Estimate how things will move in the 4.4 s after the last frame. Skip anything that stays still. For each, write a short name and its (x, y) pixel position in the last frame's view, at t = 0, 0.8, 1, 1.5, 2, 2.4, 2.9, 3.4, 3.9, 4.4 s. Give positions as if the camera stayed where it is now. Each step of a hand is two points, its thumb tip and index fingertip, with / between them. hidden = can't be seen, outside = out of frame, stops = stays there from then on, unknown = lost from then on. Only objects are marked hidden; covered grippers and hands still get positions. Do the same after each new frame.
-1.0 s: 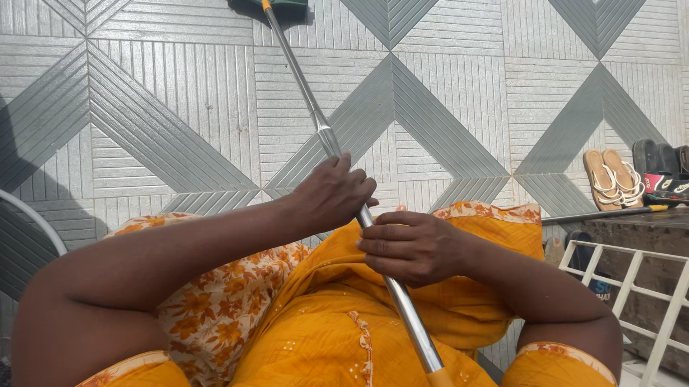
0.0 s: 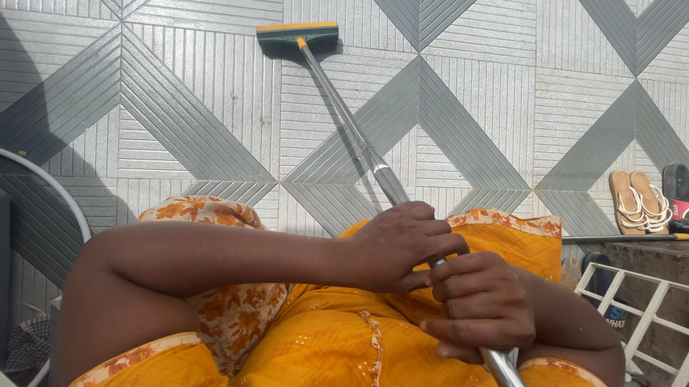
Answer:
long-handled floor brush with green head and steel pole: (391, 188) (358, 221) (332, 216) (344, 201) (371, 155) (315, 180) (321, 131) (312, 130) (325, 141) (416, 123)
left hand: (436, 260)/(447, 242) (418, 305)/(410, 290) (382, 272)/(375, 261) (375, 241)/(377, 219) (407, 177)/(384, 168) (352, 177)/(333, 175) (335, 129)/(329, 122) (324, 130)/(316, 126) (337, 134)/(344, 125) (427, 101)/(412, 104)
right hand: (433, 337)/(425, 318) (438, 370)/(432, 361) (405, 333)/(403, 312) (402, 275)/(397, 265) (413, 276)/(412, 264) (410, 238)/(408, 226) (370, 219)/(368, 195) (375, 241)/(368, 226) (414, 242)/(408, 239) (477, 255)/(477, 247)

